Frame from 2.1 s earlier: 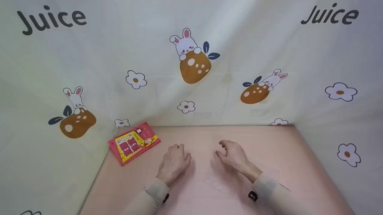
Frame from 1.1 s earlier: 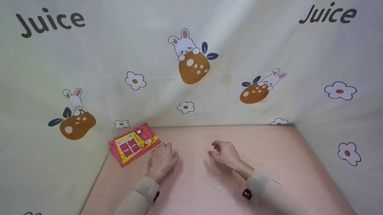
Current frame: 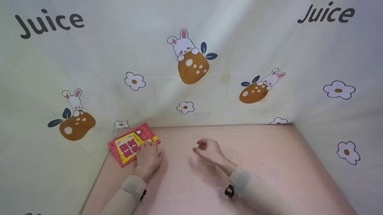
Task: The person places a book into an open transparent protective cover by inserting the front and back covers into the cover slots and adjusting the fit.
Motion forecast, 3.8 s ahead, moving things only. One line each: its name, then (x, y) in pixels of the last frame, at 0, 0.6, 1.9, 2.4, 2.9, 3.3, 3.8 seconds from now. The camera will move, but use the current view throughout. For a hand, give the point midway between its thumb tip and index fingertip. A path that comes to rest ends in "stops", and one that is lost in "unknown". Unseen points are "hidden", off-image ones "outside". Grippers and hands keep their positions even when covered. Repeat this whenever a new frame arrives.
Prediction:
left hand: (157, 151) (151, 148) (137, 149) (137, 153) (139, 157) (136, 153) (134, 151)
right hand: (193, 148) (184, 148) (174, 147) (174, 147) (172, 146) (171, 145) (169, 144)

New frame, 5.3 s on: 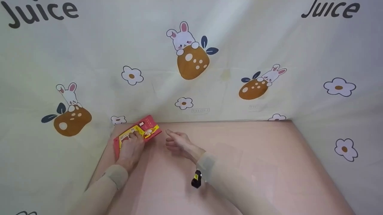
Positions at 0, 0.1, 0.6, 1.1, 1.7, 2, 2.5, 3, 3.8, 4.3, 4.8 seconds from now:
pink paperback book: (137, 136) (139, 136) (149, 134) (154, 134) (162, 131) (166, 130) (171, 129) (171, 129) (176, 130) (181, 133) (192, 140)
left hand: (136, 141) (137, 142) (148, 143) (153, 144) (155, 141) (151, 134) (146, 134) (156, 132) (160, 130) (167, 130) (178, 132)
right hand: (167, 134) (166, 134) (165, 129) (167, 132) (173, 131) (177, 129) (183, 128) (184, 129) (189, 131) (196, 132) (201, 134)

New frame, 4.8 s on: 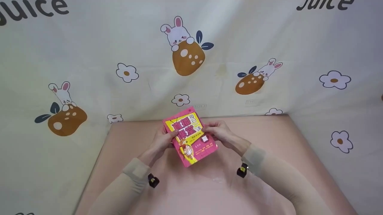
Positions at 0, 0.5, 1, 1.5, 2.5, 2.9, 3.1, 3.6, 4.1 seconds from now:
pink paperback book: (190, 136) (194, 138) (199, 140) (204, 138) (219, 145) (223, 146) (226, 148) (233, 152) (242, 155)
left hand: (175, 129) (179, 129) (186, 129) (190, 131) (205, 136) (211, 136) (214, 137) (221, 139) (226, 146)
right hand: (199, 130) (201, 132) (207, 135) (214, 133) (229, 141) (232, 142) (235, 144) (242, 146) (249, 148)

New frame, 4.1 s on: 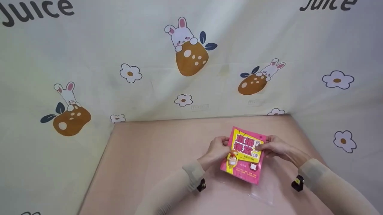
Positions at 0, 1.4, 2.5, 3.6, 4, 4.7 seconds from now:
pink paperback book: (245, 155) (256, 173) stops
left hand: (229, 147) (241, 168) (244, 171) (264, 173) (264, 171) (256, 168)
right hand: (252, 148) (266, 163) (266, 160) (265, 152) (261, 143) (252, 141)

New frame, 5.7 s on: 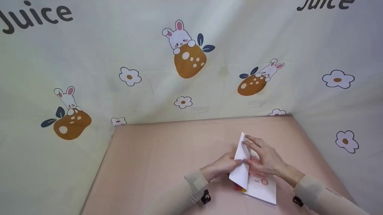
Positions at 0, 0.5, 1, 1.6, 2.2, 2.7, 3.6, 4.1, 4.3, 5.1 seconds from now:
transparent plastic book cover: hidden hidden (226, 173) (225, 172) (225, 167) (225, 165) stops
left hand: (243, 165) (243, 162) (225, 158) (219, 162) (217, 160) (217, 160) (221, 162) stops
right hand: (241, 153) (235, 162) stops

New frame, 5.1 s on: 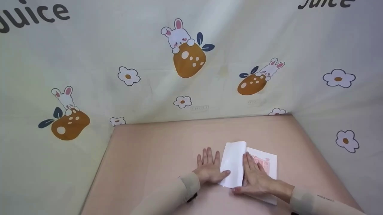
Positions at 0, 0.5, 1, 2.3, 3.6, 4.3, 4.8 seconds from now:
transparent plastic book cover: (223, 164) (224, 164) (223, 162) (243, 193) hidden hidden hidden
left hand: (221, 162) (221, 162) (221, 162) (231, 169) (250, 194) (251, 196) (255, 188)

